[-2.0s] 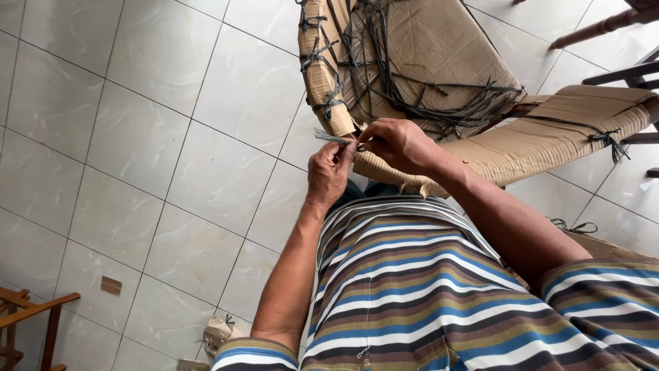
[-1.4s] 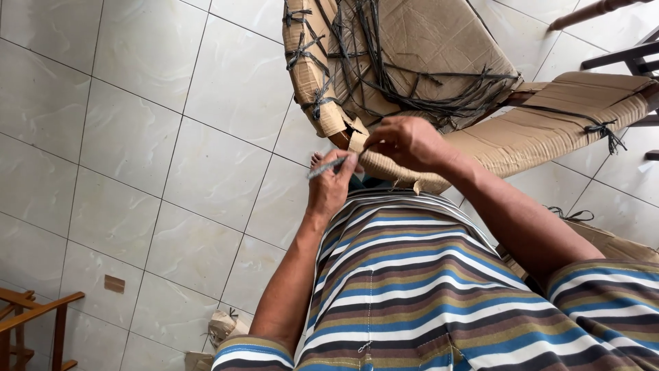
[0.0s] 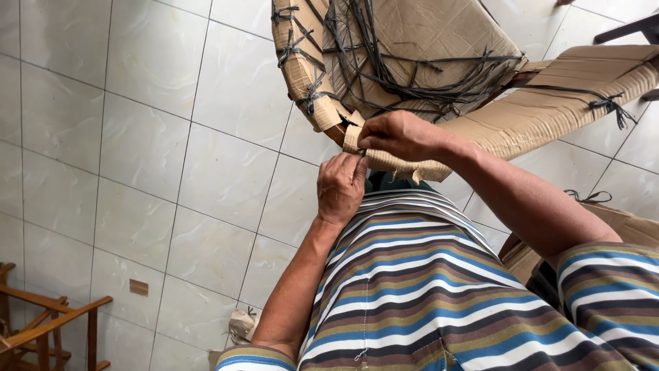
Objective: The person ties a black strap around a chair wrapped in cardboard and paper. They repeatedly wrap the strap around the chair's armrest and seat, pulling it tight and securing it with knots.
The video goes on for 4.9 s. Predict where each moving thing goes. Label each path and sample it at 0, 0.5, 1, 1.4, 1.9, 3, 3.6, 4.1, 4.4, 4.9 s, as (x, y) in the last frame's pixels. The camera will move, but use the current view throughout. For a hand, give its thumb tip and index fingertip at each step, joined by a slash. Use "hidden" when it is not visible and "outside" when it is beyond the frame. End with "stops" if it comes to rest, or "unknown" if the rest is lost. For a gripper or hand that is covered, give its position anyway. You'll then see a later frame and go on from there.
black plastic strap: (362, 153) (358, 148) (358, 146) (362, 141) (365, 136) (363, 139) (351, 136) (353, 131) (348, 126) (347, 137)
left hand: (370, 158)/(363, 167) (337, 190)/(337, 198) (333, 187)/(338, 201) (325, 186)/(328, 195) (336, 160)/(350, 162) (342, 146)/(352, 146) (355, 139)/(360, 142) (343, 130)/(355, 139) (343, 126)/(350, 134) (350, 150)/(338, 139)
right hand: (362, 144)/(361, 146) (374, 98)/(370, 98) (379, 77)/(375, 86) (391, 91)/(391, 91) (399, 94)/(400, 95) (372, 104)/(369, 116) (345, 124)/(342, 128) (365, 131)/(358, 123) (356, 140)/(354, 124) (359, 150)/(359, 143)

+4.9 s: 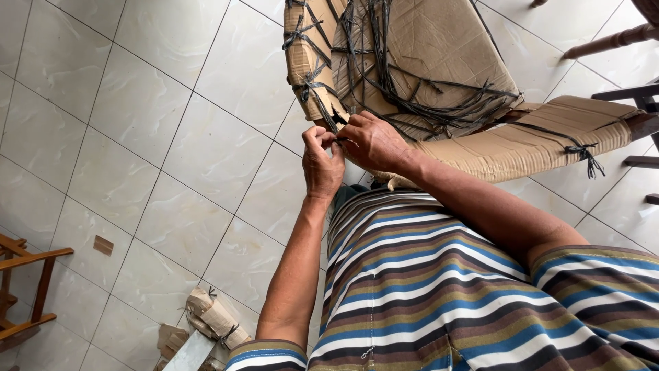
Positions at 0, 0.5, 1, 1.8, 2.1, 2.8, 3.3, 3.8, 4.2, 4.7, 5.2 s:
black plastic strap: hidden hidden hidden hidden (384, 112) (365, 107) (405, 89) (400, 98) (369, 128) (369, 134) (366, 135)
left hand: (334, 145)/(324, 132) (342, 142)/(338, 142) (335, 154)/(334, 157) (329, 112)/(303, 108) (327, 111)/(298, 108) (328, 102)/(299, 103) (326, 102)/(292, 98) (375, 120)/(372, 135) (356, 131)/(352, 143) (307, 147)/(305, 163) (313, 152)/(315, 153)
right hand: (342, 146)/(343, 139) (341, 139)/(342, 139) (354, 126)/(349, 120) (436, 100)/(431, 102) (410, 122)/(407, 123) (375, 114)/(371, 113) (412, 76)/(419, 57) (422, 84)/(433, 54) (386, 127)/(385, 133) (431, 112)/(430, 118) (472, 106)/(470, 96)

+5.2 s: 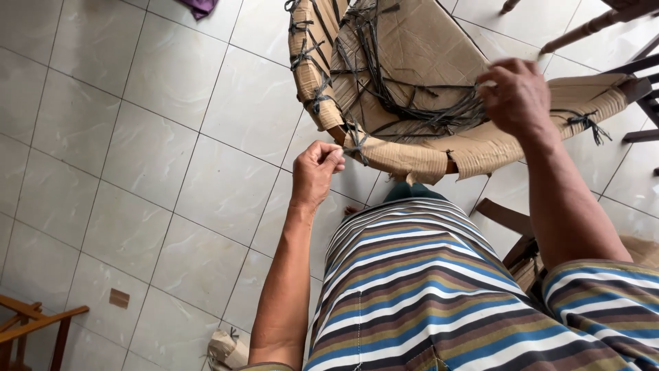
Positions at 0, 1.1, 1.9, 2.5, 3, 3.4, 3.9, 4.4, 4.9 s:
black plastic strap: (389, 126) (389, 111) (391, 101) (432, 99) (446, 115) (469, 121) (477, 184) (488, 156) (490, 162)
left hand: (340, 150)/(342, 152) (371, 197)/(369, 192) (377, 182)/(378, 184) (379, 201)/(380, 216) (413, 206)/(412, 214) (439, 211)/(433, 225) (478, 209)/(481, 217) (492, 165)/(485, 165) (486, 158)/(487, 165)
right hand: (481, 87)/(478, 79) (404, 123)/(404, 128) (410, 102)/(415, 110) (446, 81)/(452, 90) (473, 97)/(474, 101) (486, 88)/(499, 95) (493, 133)/(498, 140) (491, 165)/(488, 159) (485, 156)/(473, 154)

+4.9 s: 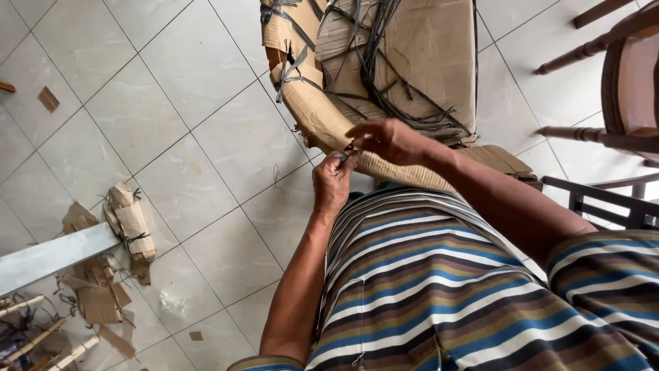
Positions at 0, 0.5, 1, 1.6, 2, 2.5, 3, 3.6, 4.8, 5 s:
black plastic strap: (348, 153) (351, 150) (344, 154) (351, 152) (355, 157) (357, 152) (356, 162) (359, 162) (372, 145) (369, 146)
left hand: (360, 153)/(359, 160) (351, 146)/(352, 161) (336, 139)/(345, 155) (347, 146)/(355, 160) (348, 165)/(354, 175) (353, 155)/(360, 170) (349, 150)/(363, 164) (344, 147)/(344, 147) (358, 159)/(366, 160) (365, 154)/(366, 155)
right hand: (354, 148)/(350, 142) (363, 143)/(362, 141) (346, 158)/(349, 156) (354, 143)/(349, 136) (359, 150)/(351, 145) (372, 144)/(364, 147) (361, 161)/(359, 153) (366, 161)/(370, 164) (384, 134)/(388, 134) (377, 149)/(381, 147)

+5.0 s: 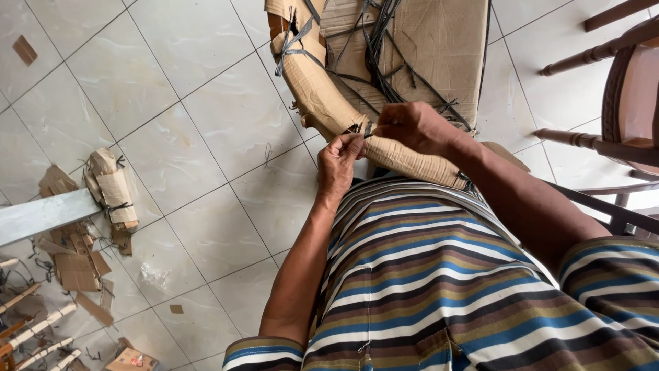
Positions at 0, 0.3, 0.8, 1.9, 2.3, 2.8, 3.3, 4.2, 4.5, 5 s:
black plastic strap: (368, 130) (361, 131) (356, 131) (351, 132) (357, 138) (355, 136) (359, 140) (363, 135) stops
black plastic strap: hidden hidden hidden hidden hidden hidden hidden hidden (442, 105) (439, 91)
left hand: (362, 138)/(363, 139) (366, 138)/(364, 140) (354, 132)/(354, 139) (357, 148)/(345, 124) (353, 146)/(355, 143) (355, 148)/(354, 144) (352, 156)/(352, 159) (318, 81)/(285, 76) stops
right hand: (376, 133)/(380, 132) (359, 119)/(351, 113) (366, 131)/(363, 132) (355, 142)/(357, 140) (364, 141)/(361, 140) (360, 141)/(359, 139) (366, 129)/(368, 127) (462, 118)/(464, 114) (454, 108)/(457, 99) (452, 91)/(452, 96)

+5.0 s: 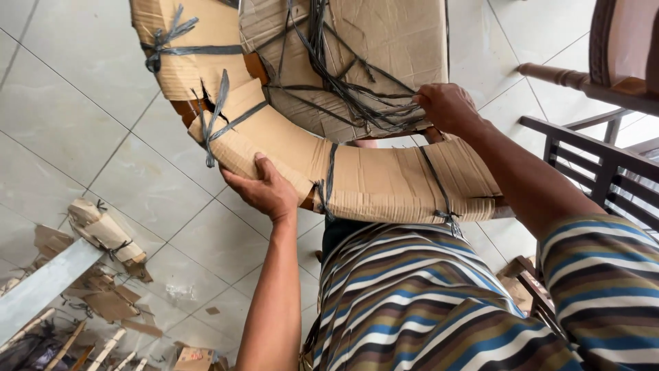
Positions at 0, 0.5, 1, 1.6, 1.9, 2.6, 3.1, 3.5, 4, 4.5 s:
black plastic strap: (402, 99) (350, 161) (338, 216) (434, 156) (397, 107) (387, 131) (390, 140) (396, 174) (368, 229) (369, 226)
left hand: (259, 155)/(221, 163) (369, 198)/(344, 166) (303, 212)/(311, 203) (302, 226)/(314, 226) (350, 199)/(347, 202) (374, 177)/(376, 182) (363, 219)/(367, 225) (363, 263)/(373, 273) (381, 236)/(384, 227) (361, 235)/(364, 225)
right hand: (416, 98)/(417, 100) (369, 188)/(372, 186) (376, 237)/(370, 232) (432, 110)/(432, 115) (405, 110)/(401, 106) (383, 147)/(384, 149) (399, 119)/(410, 124) (426, 144)/(431, 148) (370, 257)/(370, 248) (374, 217)/(378, 216)

